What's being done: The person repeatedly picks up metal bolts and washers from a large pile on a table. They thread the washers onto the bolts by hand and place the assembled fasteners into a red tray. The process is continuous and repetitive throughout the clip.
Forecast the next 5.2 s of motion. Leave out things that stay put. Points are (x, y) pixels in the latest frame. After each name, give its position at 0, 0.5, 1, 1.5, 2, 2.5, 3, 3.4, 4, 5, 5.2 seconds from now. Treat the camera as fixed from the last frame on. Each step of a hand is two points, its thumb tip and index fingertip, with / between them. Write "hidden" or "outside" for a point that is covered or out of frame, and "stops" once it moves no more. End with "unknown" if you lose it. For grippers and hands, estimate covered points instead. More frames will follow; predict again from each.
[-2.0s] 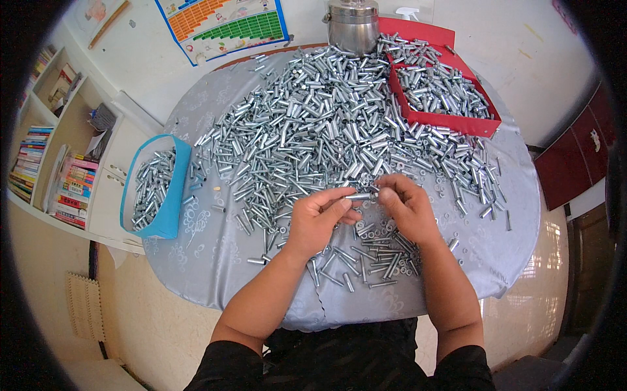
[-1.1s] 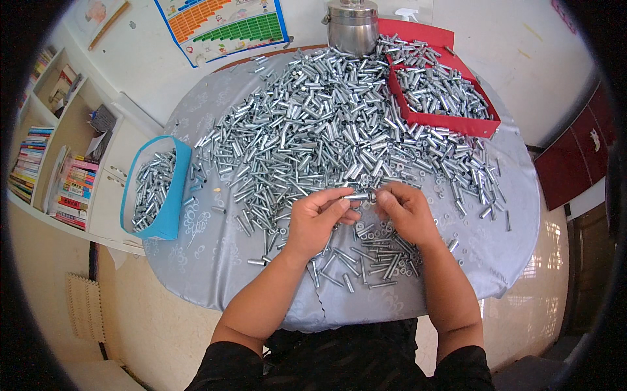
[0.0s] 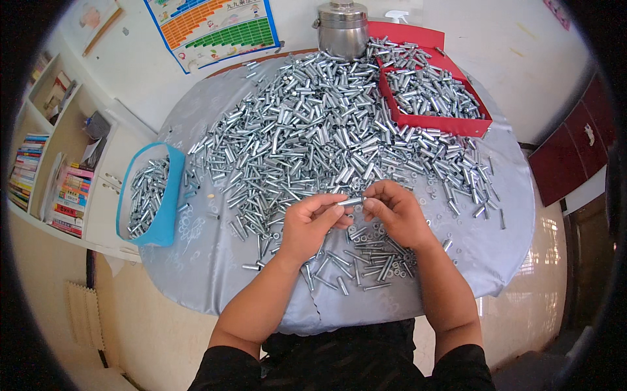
silver sleeve anchor bolt: hidden hidden hidden hidden hidden (326, 199) (341, 195) (348, 195) (349, 199) (334, 195) (337, 190)
left hand: (338, 208)/(344, 196) (339, 208)/(344, 196) (316, 194)/(319, 182) (283, 179)/(285, 171) (319, 212)/(319, 204) (325, 204)/(325, 196) (328, 202)/(333, 194) (327, 197)/(334, 190) (344, 209)/(348, 193) (322, 200)/(327, 187) (327, 198)/(330, 186)
right hand: (367, 203)/(366, 198) (366, 204)/(364, 204) (429, 157)/(413, 149) (403, 169)/(395, 172) (393, 179)/(392, 178) (370, 193)/(371, 184) (369, 200)/(365, 188) (367, 201)/(365, 190) (366, 198)/(367, 196) (381, 217)/(378, 211) (379, 218)/(376, 211)

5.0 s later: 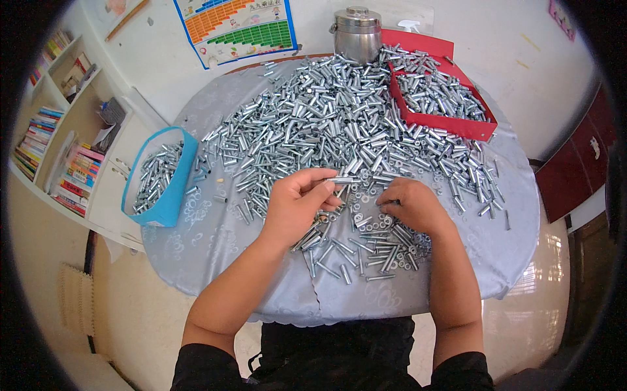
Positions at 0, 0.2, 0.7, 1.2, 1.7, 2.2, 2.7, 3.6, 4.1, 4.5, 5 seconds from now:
silver sleeve anchor bolt: (342, 180) (344, 177) (349, 189) (350, 190) (348, 189) (341, 181) (343, 181) (347, 185) stops
left hand: (330, 183)/(335, 172) (334, 184)/(338, 173) (337, 195)/(340, 184) (340, 197)/(344, 187) (338, 194)/(342, 184) (331, 188)/(334, 179) (333, 189)/(336, 179) stops
right hand: (386, 210)/(384, 204) (384, 210)/(382, 204) (376, 194)/(377, 194) (371, 193)/(372, 190) (375, 189)/(374, 179) (375, 200)/(370, 195) (366, 201)/(361, 196) (371, 187)/(370, 181) (368, 188)/(368, 184) (366, 191)/(363, 183) (376, 187)/(375, 182)

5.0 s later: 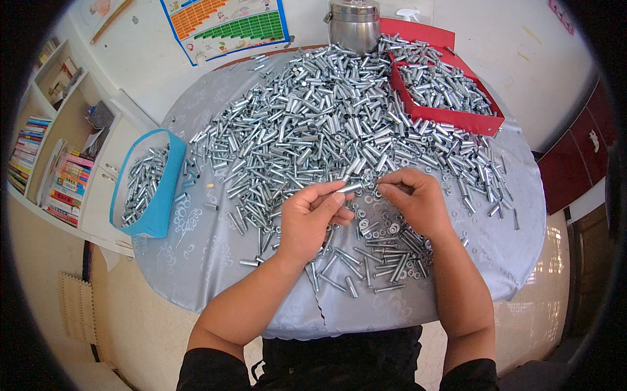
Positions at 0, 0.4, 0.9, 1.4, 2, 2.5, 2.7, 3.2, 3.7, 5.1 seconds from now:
silver sleeve anchor bolt: (351, 188) (347, 186) (350, 187) (354, 192) (360, 197) (358, 194) (358, 194) (358, 195) (360, 197) hidden
left hand: (339, 197)/(343, 184) (337, 195)/(340, 183) (338, 197)/(341, 184) (341, 200)/(345, 187) (347, 204)/(352, 192) (345, 201)/(350, 190) (344, 202)/(349, 190) (345, 201)/(350, 190) (348, 207)/(353, 194) (314, 182)/(314, 172)
right hand: (383, 190)/(381, 184) (369, 217)/(369, 209) (379, 192)/(381, 188) (375, 195)/(372, 183) (379, 189)/(379, 199) (376, 196)/(374, 192) (378, 198)/(376, 193) (375, 199)/(373, 190) (377, 195)/(376, 201) (412, 161)/(402, 167)

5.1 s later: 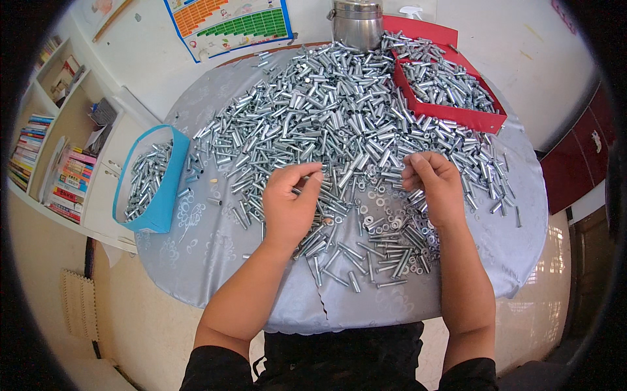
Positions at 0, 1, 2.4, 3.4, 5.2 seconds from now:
left hand: (317, 177)/(317, 167) (303, 193)/(307, 183) (338, 193)/(342, 188) (334, 189)/(339, 179) unknown
right hand: (415, 157)/(406, 162) (368, 192)/(354, 171) (379, 196)/(375, 184) (374, 210)/(374, 206) (374, 206)/(365, 196)

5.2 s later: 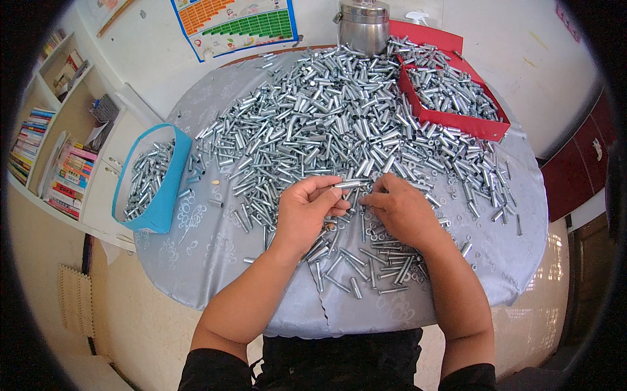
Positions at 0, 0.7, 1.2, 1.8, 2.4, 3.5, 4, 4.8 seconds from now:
right hand: (377, 212)/(369, 201) (374, 196)/(375, 190) (378, 196)/(376, 189) (377, 201)/(377, 188) (406, 203)/(403, 197) (393, 195)/(395, 191) (381, 203)/(381, 195) (389, 204)/(397, 200)

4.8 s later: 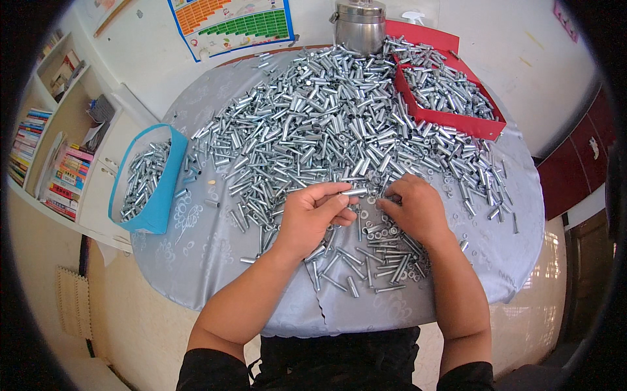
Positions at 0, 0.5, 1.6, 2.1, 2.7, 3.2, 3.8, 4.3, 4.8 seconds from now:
left hand: (343, 197)/(349, 187) (344, 198)/(350, 187) (345, 200)/(351, 188) (345, 199)/(352, 190) (345, 199)/(352, 190) (345, 200)/(352, 190) (345, 202)/(350, 190) (320, 184)/(325, 173) (330, 192)/(335, 181)
right hand: (385, 204)/(393, 199) (383, 193)/(386, 191) (379, 191)/(379, 199) (377, 194)/(378, 199) (376, 199)/(374, 195) (376, 199)/(374, 196) (380, 197)/(375, 198) (439, 151)/(424, 144) (430, 156)/(419, 162)

